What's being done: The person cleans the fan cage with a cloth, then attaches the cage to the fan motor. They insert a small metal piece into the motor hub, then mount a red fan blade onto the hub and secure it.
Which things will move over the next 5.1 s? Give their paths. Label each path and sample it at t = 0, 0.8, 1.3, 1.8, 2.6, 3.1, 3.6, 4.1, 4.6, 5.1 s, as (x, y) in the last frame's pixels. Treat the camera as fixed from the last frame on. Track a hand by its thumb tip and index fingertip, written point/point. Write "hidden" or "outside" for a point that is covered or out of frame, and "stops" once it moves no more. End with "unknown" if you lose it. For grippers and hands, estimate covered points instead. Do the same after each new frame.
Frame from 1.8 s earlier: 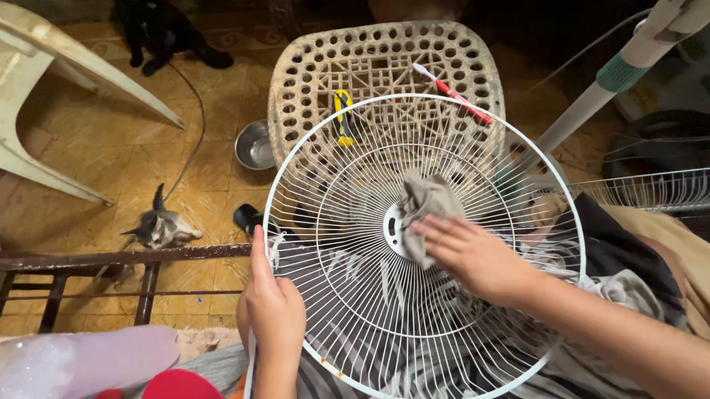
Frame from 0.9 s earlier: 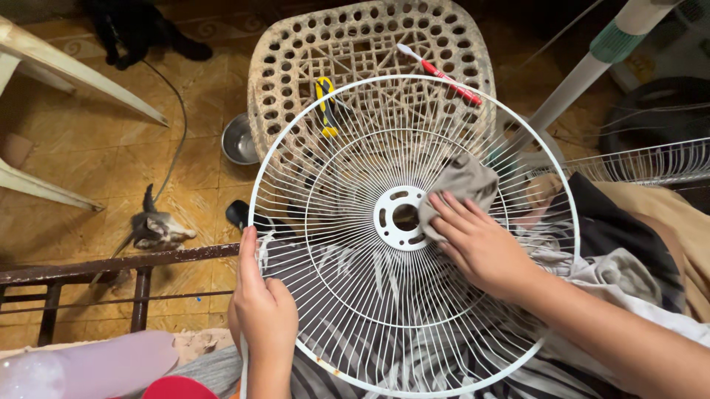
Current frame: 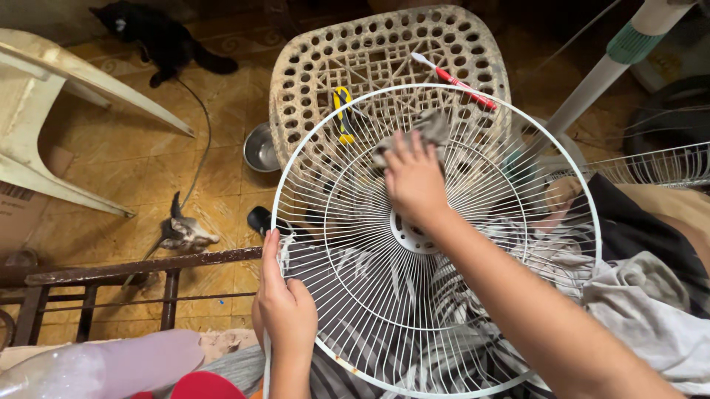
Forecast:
white wire fan cage: (423, 222) (424, 222) (420, 222) (423, 223) (416, 218) (410, 220) (405, 216) (408, 207) (408, 201) (417, 208)
small grey rag: (414, 142) (345, 201) (365, 272) (348, 229) (332, 263) (432, 299) (385, 134) (425, 288) (473, 234) (462, 123)
left hand: (286, 280)/(270, 231) (289, 281)/(275, 234) (287, 279)/(272, 232) (287, 280)/(273, 235) (284, 274)/(276, 230) (282, 275)/(267, 224) (283, 273)/(266, 225) (281, 265)/(253, 220) (280, 262)/(254, 216) (291, 270)/(269, 227)
right hand: (386, 167)/(386, 142) (352, 230)/(329, 200) (386, 335)/(346, 309) (352, 291)/(326, 257) (351, 293)/(323, 263) (464, 311)/(413, 309) (378, 156)/(375, 135) (440, 328)/(410, 289) (457, 255)/(472, 204) (418, 147)/(450, 104)

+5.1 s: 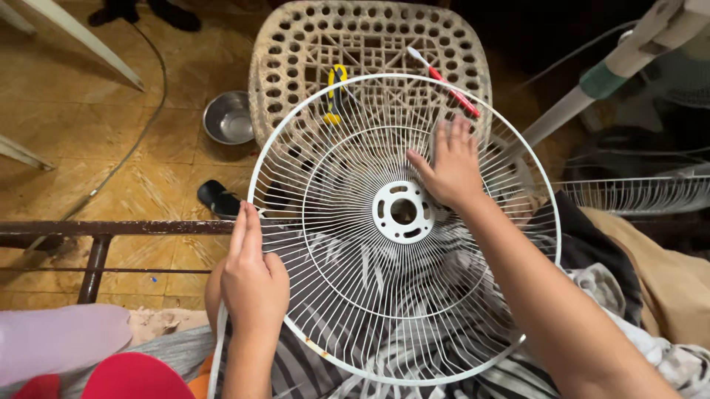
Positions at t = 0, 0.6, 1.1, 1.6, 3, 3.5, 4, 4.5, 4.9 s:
white wire fan cage: (403, 212) (394, 210) (381, 209) (376, 206) (390, 197) (396, 195) (397, 192) (397, 199) (396, 204)
small grey rag: (453, 139) (451, 161) (335, 162) (406, 111) (293, 161) (384, 320) (337, 313) (406, 338) (412, 343)
left hand: (262, 253)/(246, 203) (258, 251)/(239, 203) (261, 258)/(235, 204) (260, 253)/(238, 201) (268, 219)/(241, 191) (256, 229)/(235, 178) stops
right hand: (407, 153)/(445, 118) (455, 181)/(456, 152) (342, 155)/(321, 143) (409, 115)/(400, 90) (304, 185)/(270, 145) (412, 361)/(364, 343) (380, 349)/(320, 343) (435, 395)/(416, 394) (422, 380)/(416, 379)

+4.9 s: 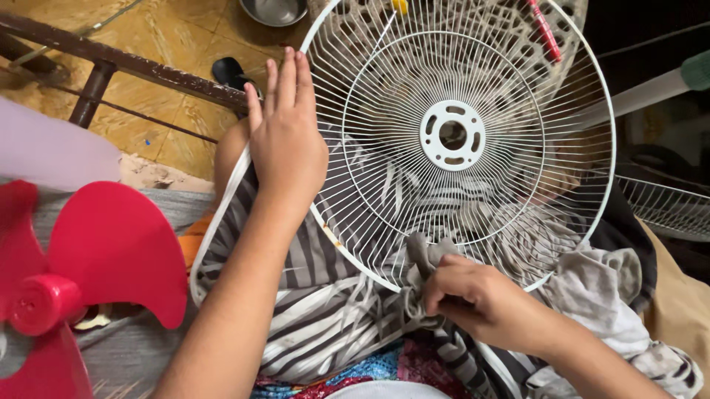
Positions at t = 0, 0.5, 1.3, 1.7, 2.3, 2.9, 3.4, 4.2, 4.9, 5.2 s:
white wire fan cage: (453, 135) (451, 141) (449, 140) (456, 133) (463, 139) (456, 146) (454, 149) (454, 151) (450, 154) (438, 161)
small grey rag: (427, 275) (415, 281) (445, 274) (432, 253) (566, 155) (529, 233) (522, 83) (437, 128) (477, 95) (397, 175)
left hand: (300, 120)/(296, 51) (302, 119)/(296, 57) (299, 122)/(294, 57) (303, 119)/(300, 50) (315, 122)/(316, 57) (311, 129)/(312, 65) (312, 133)/(315, 71) (310, 134)/(315, 73) (307, 139)/(310, 79) (297, 143)/(299, 80)
right hand: (427, 312)/(423, 308) (417, 317)/(415, 315) (454, 286)/(437, 277) (446, 288)/(419, 267) (551, 173)/(558, 131) (530, 237)/(519, 212) (503, 107)/(498, 79) (435, 171)/(424, 143) (451, 141)/(454, 114) (411, 224)/(403, 183)

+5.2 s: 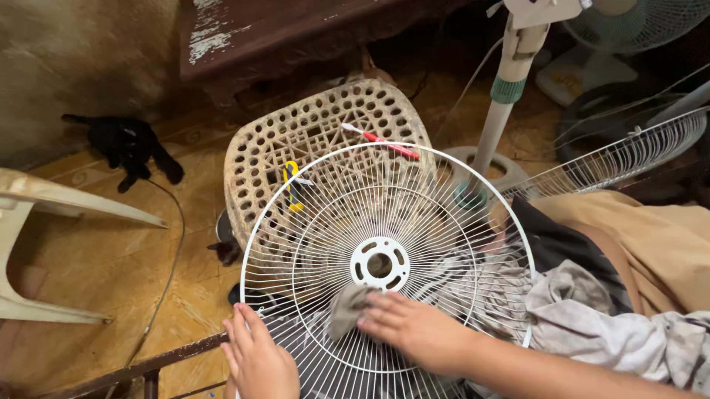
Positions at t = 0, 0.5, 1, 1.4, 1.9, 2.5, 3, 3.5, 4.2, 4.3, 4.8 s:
white wire fan cage: (379, 265) (373, 254) (371, 251) (366, 247) stops
small grey rag: (353, 308) (410, 250) (412, 243) (378, 218) (382, 205) (401, 195) (331, 183) (436, 228) (382, 144) (408, 152) (436, 181)
left hand: (269, 340)/(238, 300) (341, 228)/(314, 200) (339, 222)/(313, 198) (333, 218)/(307, 195) (330, 215)/(306, 194) (322, 218)/(308, 194) (319, 220)/(295, 193) (319, 219)/(300, 196) stops
right hand: (392, 336)/(360, 313) (402, 329)/(378, 271) (409, 320)/(395, 257) (366, 278)/(360, 217) (375, 267)/(367, 200) (404, 237)/(387, 193) (335, 220)/(311, 196) (425, 265)/(437, 217) (406, 156)/(381, 144) (432, 165)/(408, 149) (454, 185)/(430, 178)

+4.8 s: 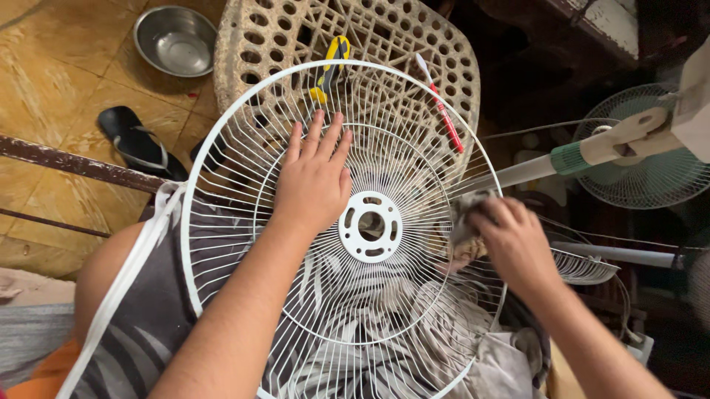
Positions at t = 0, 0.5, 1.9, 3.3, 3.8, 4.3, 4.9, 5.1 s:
white wire fan cage: (371, 227) (369, 229) (371, 212) (388, 235) (390, 227) (391, 232) (401, 234) (404, 231)
small grey rag: (470, 219) (456, 173) (429, 60) stops
large stained whitish cloth: (499, 364) (499, 364) outside (485, 355) (452, 337) (452, 298) (477, 342) (489, 340)
left hand: (347, 171)/(347, 131) (345, 171)/(346, 133) (418, 216)/(440, 194) (302, 186)/(287, 122) (223, 207)/(220, 131) (224, 215)/(228, 141) (233, 212)/(243, 141) (234, 213)/(247, 142)
right hand: (488, 239)/(474, 216) (460, 197)/(476, 187) (534, 373)/(538, 362) (429, 214)/(447, 164) (344, 268)/(347, 220) (398, 161)/(405, 135) (308, 341)/(298, 296) (342, 316)/(325, 267)

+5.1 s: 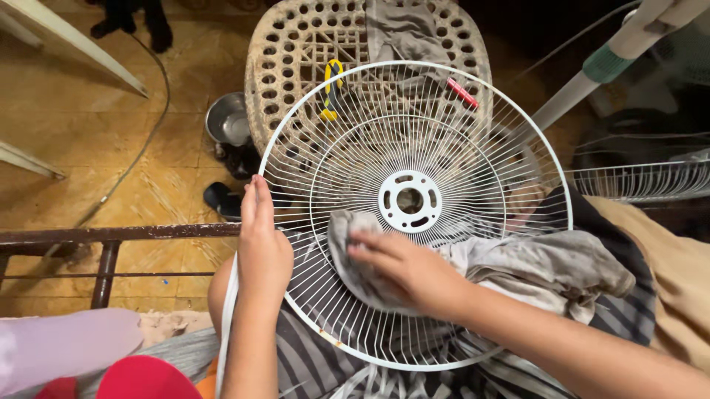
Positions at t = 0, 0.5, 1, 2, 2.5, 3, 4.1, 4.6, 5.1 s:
white wire fan cage: (409, 201) (411, 203) (413, 203) (432, 216) (432, 216) (432, 216) (432, 216) (422, 210) (423, 207)
large stained whitish cloth: (494, 268) (491, 270) (454, 271) (476, 289) (493, 286) (511, 300) (537, 238) (476, 224) (452, 284)
left hand: (269, 230)/(256, 175) (273, 234)/(260, 179) (329, 219)/(313, 179) (405, 214)/(407, 206) (398, 208)/(414, 186) (433, 199)/(438, 191) (287, 185)/(255, 151) (277, 225)/(272, 179) (285, 209)/(258, 179)
right hand: (373, 286)/(348, 250) (333, 213)/(323, 169) (383, 232)/(375, 222) (416, 237)/(408, 209) (466, 195)/(459, 197) (457, 221)/(445, 205) (567, 124)/(537, 116) (388, 140)/(408, 99) (334, 348)/(325, 310)

